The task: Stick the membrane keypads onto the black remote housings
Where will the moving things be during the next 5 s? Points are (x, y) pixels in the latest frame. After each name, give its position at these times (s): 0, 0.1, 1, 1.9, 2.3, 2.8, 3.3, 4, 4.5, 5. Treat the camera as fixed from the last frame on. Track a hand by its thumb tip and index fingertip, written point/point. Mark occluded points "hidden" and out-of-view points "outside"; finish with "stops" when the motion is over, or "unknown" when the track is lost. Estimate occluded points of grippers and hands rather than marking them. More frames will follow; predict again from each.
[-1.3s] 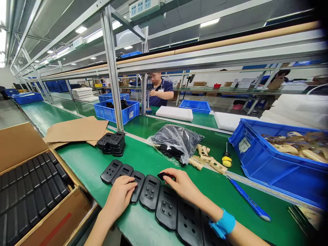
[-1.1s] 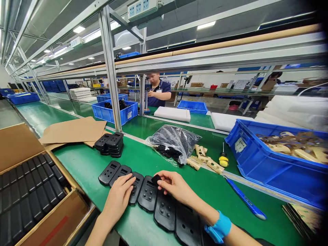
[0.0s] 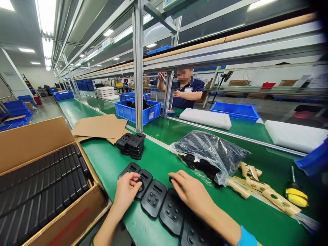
black rubber button pad: (171, 180) (168, 183) hidden (125, 176) (127, 175) hidden hidden (129, 174) stops
black rubber button pad: hidden hidden hidden hidden hidden hidden (198, 188) (196, 182) (203, 227) (197, 238)
black rubber button pad: hidden hidden hidden hidden hidden hidden (199, 184) (204, 191) outside outside
left hand: (139, 183)/(139, 179) (139, 183)/(140, 180) (142, 185)/(147, 182) (124, 174)/(125, 169) (125, 174)/(127, 170) (127, 175)/(126, 169) (151, 182)/(153, 175) (198, 185)/(193, 182) (201, 225)/(200, 223) (205, 243)/(197, 224)
right hand: (175, 179)/(170, 177) (169, 184)/(164, 182) (160, 193)/(165, 197) (190, 164)/(187, 164) (186, 159)/(184, 158) (188, 163)/(186, 161) (225, 198)/(216, 194) (204, 193)/(206, 193) outside (209, 195)/(205, 194)

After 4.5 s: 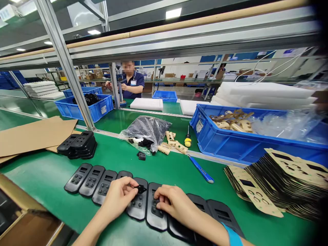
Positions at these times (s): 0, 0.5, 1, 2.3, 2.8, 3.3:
black rubber button pad: (140, 189) (135, 200) (162, 206) (177, 213) (174, 212) (175, 215)
black rubber button pad: (141, 156) (141, 156) (175, 182) (206, 230) (204, 228) (174, 217)
left hand: (136, 189)/(137, 188) (134, 201)/(135, 190) (162, 212)/(162, 201) (181, 223)/(186, 219) (181, 218)/(185, 218) (145, 159)/(145, 154)
right hand: (160, 206)/(156, 205) (145, 164)/(144, 164) (177, 177)/(173, 179) (215, 241)/(200, 230) (210, 234)/(206, 240) unknown

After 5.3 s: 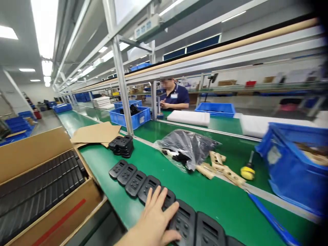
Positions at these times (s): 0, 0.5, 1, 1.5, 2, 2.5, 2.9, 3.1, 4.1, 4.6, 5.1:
tan backing paper: hidden hidden hidden hidden outside (239, 173) stops
left hand: (182, 245)/(180, 206) (159, 217)/(168, 204) unknown

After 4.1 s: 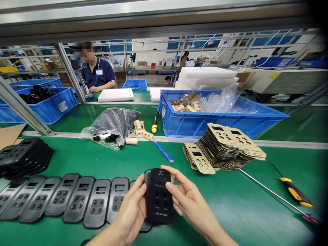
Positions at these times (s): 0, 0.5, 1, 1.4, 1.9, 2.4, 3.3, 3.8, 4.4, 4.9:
black remote housing: (158, 197) (157, 198) (156, 198) (158, 200) (158, 199) (166, 199) (185, 220) stops
black remote housing: (143, 222) (143, 222) (143, 222) (143, 222) (143, 222) (143, 222) (143, 222) (143, 222) (143, 222) (145, 210)
black membrane keypad: (159, 195) (158, 197) (158, 197) (158, 199) (158, 198) (165, 197) (182, 212) stops
black membrane keypad: hidden hidden hidden hidden hidden (201, 159) (170, 184) (167, 199) (232, 164) (194, 189)
tan backing paper: hidden hidden hidden hidden hidden hidden hidden hidden (148, 152) (143, 144)
left hand: (148, 182)/(148, 172) (149, 183)/(149, 173) (149, 184)/(149, 173) (153, 190)/(150, 173) (162, 203)/(149, 174) (173, 231)/(145, 172) (152, 183)/(149, 178) (157, 193)/(151, 198) (144, 160)/(142, 156) (146, 245)/(147, 173)
right hand: (166, 181)/(162, 168) (163, 182)/(158, 169) (161, 183)/(157, 169) (161, 184)/(156, 171) (161, 183)/(158, 173) (166, 183)/(161, 172) (183, 171)/(174, 163) (165, 206)/(155, 181) (266, 166)/(228, 145) (218, 174)/(184, 157)

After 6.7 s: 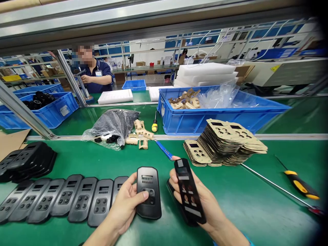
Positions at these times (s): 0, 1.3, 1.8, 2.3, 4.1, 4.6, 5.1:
black remote housing: (148, 193) hidden (146, 196) (145, 198) (138, 194) (143, 188) (149, 196)
black membrane keypad: (189, 191) hidden (170, 197) (165, 198) hidden hidden (168, 190)
black rubber button pad: (149, 196) hidden hidden hidden (139, 200) (143, 196) (149, 201)

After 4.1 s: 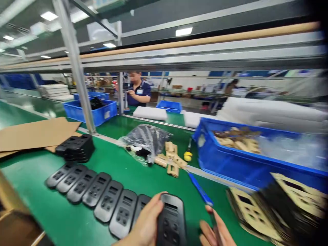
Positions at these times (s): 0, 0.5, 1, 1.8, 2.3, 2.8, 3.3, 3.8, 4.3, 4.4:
black remote housing: (171, 222) (180, 216) (184, 228) (188, 239) (188, 240) (188, 244) (191, 240) (192, 239) outside outside
black membrane keypad: hidden hidden (212, 231) (191, 238) (189, 239) (190, 243) (191, 238) (192, 238) outside outside
black rubber button pad: (171, 230) (177, 230) (182, 241) hidden hidden hidden hidden hidden hidden hidden
left hand: (166, 202)/(170, 195) (166, 204)/(170, 193) (171, 212)/(174, 198) (174, 217)/(174, 202) (179, 229)/(176, 205) (184, 238)/(176, 208) outside/(180, 208) (190, 241)/(177, 206) (179, 226)/(173, 204) (181, 228)/(176, 207)

